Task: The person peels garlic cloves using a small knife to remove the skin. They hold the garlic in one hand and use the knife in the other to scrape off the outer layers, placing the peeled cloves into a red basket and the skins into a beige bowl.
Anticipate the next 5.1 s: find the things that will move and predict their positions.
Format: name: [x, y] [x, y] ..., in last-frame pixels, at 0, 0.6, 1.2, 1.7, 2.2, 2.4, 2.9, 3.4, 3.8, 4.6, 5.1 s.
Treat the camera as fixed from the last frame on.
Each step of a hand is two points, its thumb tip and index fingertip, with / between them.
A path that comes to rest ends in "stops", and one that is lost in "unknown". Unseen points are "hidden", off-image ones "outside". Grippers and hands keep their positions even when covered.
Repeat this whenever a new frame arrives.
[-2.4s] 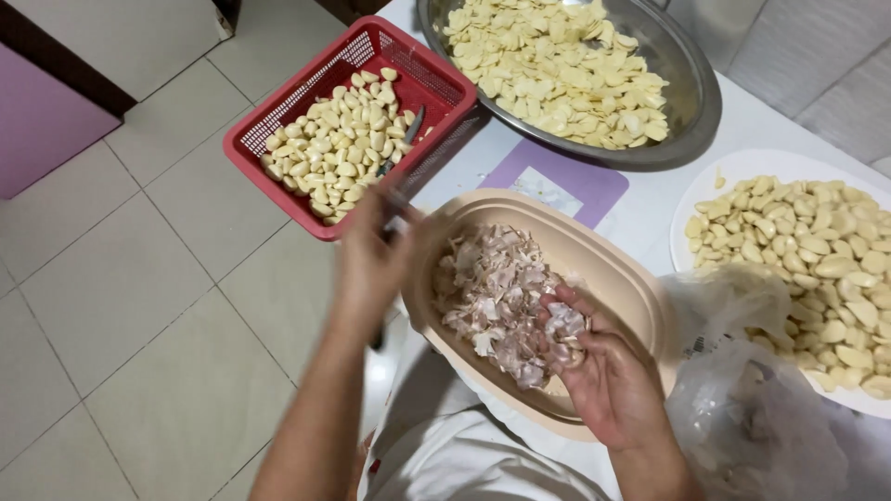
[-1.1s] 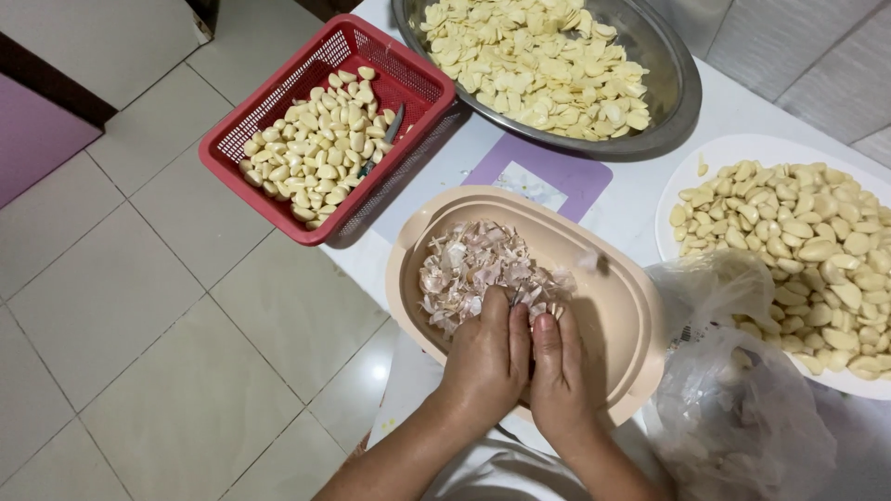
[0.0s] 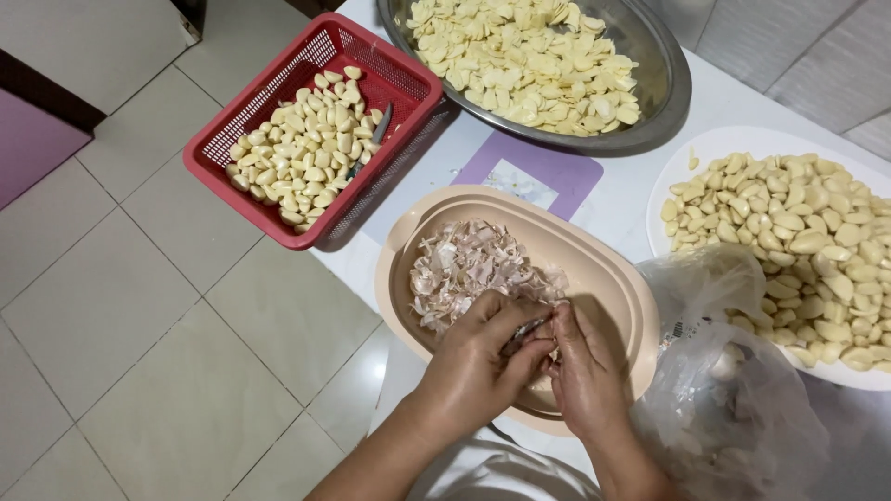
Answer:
small knife with green handle: [510, 344] hidden hidden hidden hidden hidden [476, 374] hidden hidden [483, 399] [490, 376]
unpeeled garlic cluster: [543, 334] [541, 330] [539, 328] [532, 346] [531, 352] [533, 336] [540, 333] [529, 326] [535, 324] [564, 350] [567, 352]
left hand: [541, 345]/[545, 315] [478, 294]/[483, 290] [540, 356]/[532, 319] [537, 363]/[525, 334] [536, 368]/[534, 341] [539, 351]/[529, 324] [517, 321]/[520, 323] [539, 348]/[536, 314] [535, 344]/[546, 303] [479, 329]/[534, 317] [506, 358]/[528, 315]
right hand: [567, 309]/[545, 327] [551, 339]/[532, 307] [550, 317]/[532, 298] [538, 334]/[525, 328] [542, 331]/[520, 303] [548, 318]/[533, 294] [548, 320]/[535, 298] [541, 327]/[541, 302] [548, 333]/[539, 308] [561, 317]/[558, 283] [568, 313]/[564, 283]

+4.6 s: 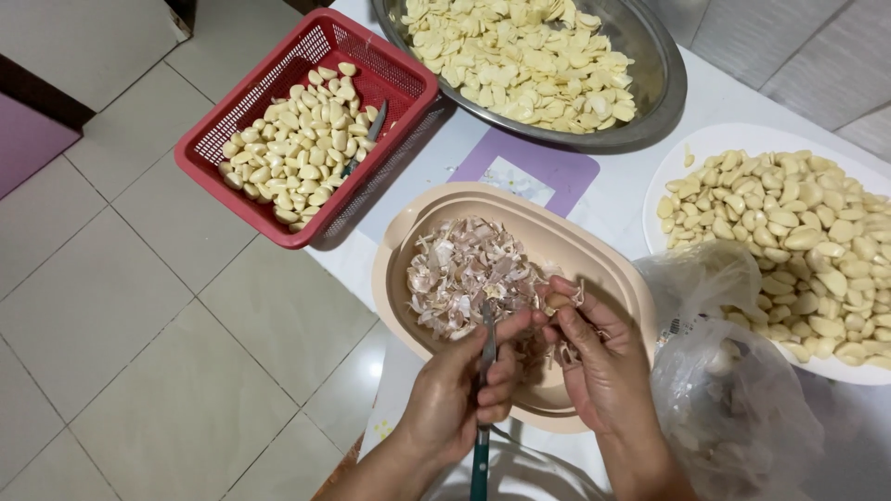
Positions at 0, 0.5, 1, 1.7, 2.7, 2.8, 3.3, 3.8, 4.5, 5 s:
small knife with green handle: [484, 397] [492, 374] [500, 349] [511, 333] [471, 292] [483, 302] [495, 293] [458, 271] [485, 302] [503, 293]
plump garlic clove: [560, 301] [562, 299] [559, 310] [556, 307] [546, 280] [541, 276] [533, 282] [525, 286] [525, 279] [528, 277]
left hand: [481, 327]/[535, 315] [508, 356]/[530, 312] [522, 354]/[543, 307] [527, 340]/[541, 313] [482, 298]/[471, 286] [497, 311]/[494, 272] [498, 307]/[526, 275] [478, 281]/[494, 234] [505, 311]/[515, 253] [506, 312]/[517, 258]
right hand: [562, 314]/[558, 281] [569, 311]/[565, 281] [561, 318]/[556, 282] [557, 317]/[561, 277] [557, 293]/[551, 256] [552, 295]/[543, 256] [550, 299]/[544, 270] [546, 289]/[532, 264] [539, 294]/[533, 252] [526, 293]/[530, 249]

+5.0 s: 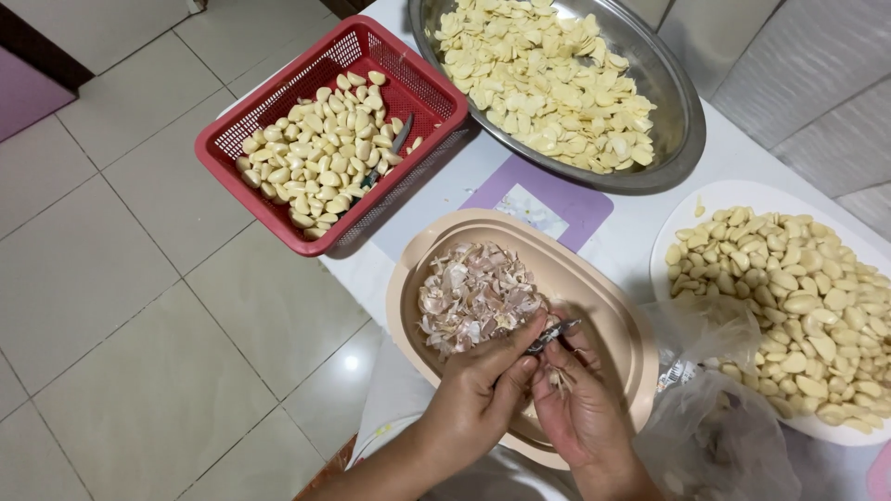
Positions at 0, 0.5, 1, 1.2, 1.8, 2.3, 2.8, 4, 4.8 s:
small knife with green handle: [529, 351] [512, 354] [508, 359] [513, 359] [508, 361] [485, 353] [517, 360] [494, 379] [524, 363]
left hand: [530, 369]/[547, 318] [525, 367]/[539, 313] [521, 373]/[546, 324] [524, 375]/[551, 331] [529, 366]/[545, 327] [505, 333]/[521, 300] [528, 373]/[544, 323] [515, 337]/[533, 317] [535, 380]/[556, 327]
right hand: [549, 350]/[556, 304] [556, 341]/[558, 316] [565, 349]/[561, 319] [571, 352]/[564, 323] [564, 351]/[570, 311] [557, 351]/[557, 316] [550, 365]/[555, 316] [542, 354]/[545, 320] [559, 361]/[564, 321]

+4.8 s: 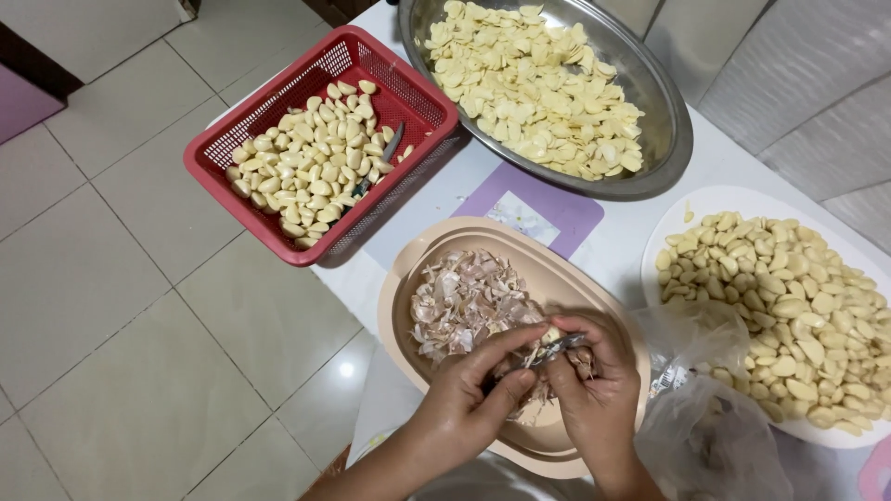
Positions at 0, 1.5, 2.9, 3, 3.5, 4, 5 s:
small knife with green handle: [515, 366] [500, 366] [463, 341] [464, 342] [457, 329] [455, 332] [484, 364]
unpeeled garlic cluster: hidden hidden hidden hidden [515, 369] [531, 342] [535, 359]
plump garlic clove: [550, 337] [546, 341] [557, 336] [556, 333] [475, 325] [309, 177] [309, 177]
left hand: [526, 383]/[546, 330] [514, 378]/[538, 329] [476, 347]/[494, 312] [484, 354]/[493, 300] [476, 344]/[487, 297] [486, 330]/[497, 307] [510, 345]/[521, 345]
right hand: [551, 364]/[554, 324] [546, 362]/[545, 320] [576, 335]/[556, 304] [575, 334]/[565, 295] [528, 355]/[507, 311] [523, 372]/[533, 314] [519, 368]/[525, 334]

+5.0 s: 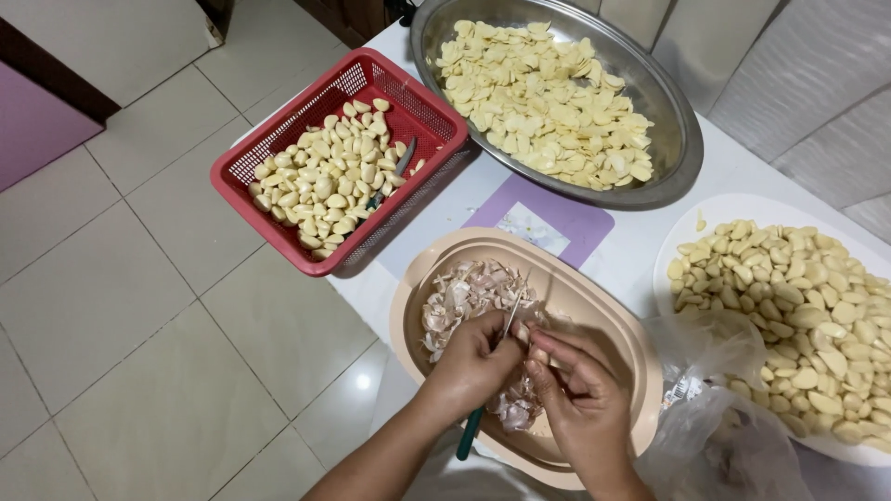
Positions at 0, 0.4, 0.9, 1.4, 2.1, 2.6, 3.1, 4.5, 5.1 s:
small knife with green handle: [493, 366] [493, 360] [529, 356] [528, 377] [527, 387] [520, 401] [494, 395] [526, 378] [507, 400]
unpeeled garlic cluster: [543, 360] hidden hidden hidden hidden hidden hidden [599, 380] hidden
slender garlic clove: [536, 354] [533, 337] [554, 352] [566, 357] [561, 359] [561, 343] [567, 346] [562, 345] [570, 339]
left hand: [519, 347]/[529, 347] [529, 348]/[537, 346] [532, 372]/[551, 322] [540, 394]/[559, 345] [539, 388]/[557, 358] [532, 366]/[549, 338] [505, 346]/[520, 315] [543, 378]/[557, 344] [524, 359]/[535, 320]
right hand: [528, 370]/[533, 336] [552, 356]/[539, 318] [560, 361]/[567, 337] [569, 364]/[578, 348] [561, 375]/[573, 367] [563, 357]/[564, 337] [562, 358]/[564, 339] [565, 359]/[628, 303] [580, 353]/[586, 323]

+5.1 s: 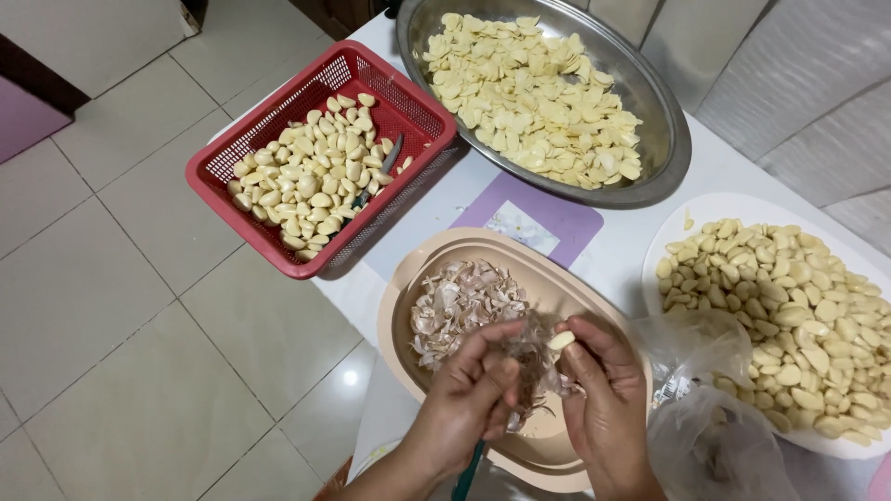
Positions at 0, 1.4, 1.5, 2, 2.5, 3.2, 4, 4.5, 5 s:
small knife with green handle: [497, 404] [508, 406] [503, 406] [517, 376] [517, 375] [493, 395] [514, 373] [479, 390] [505, 380]
left hand: [514, 362]/[525, 322] [519, 379]/[540, 345] [514, 373]/[533, 336] [523, 390]/[554, 341] [522, 388]/[552, 343] [518, 373]/[541, 343] [509, 386]/[543, 348] [503, 356]/[525, 319] [512, 395]/[542, 349]
right hand: [570, 355]/[576, 325] [555, 355]/[557, 336] [565, 351]/[563, 329] [572, 350]/[566, 316] [561, 350]/[552, 332] [560, 352]/[553, 329] [562, 362]/[561, 337] [564, 364]/[568, 335] [564, 365]/[561, 322]

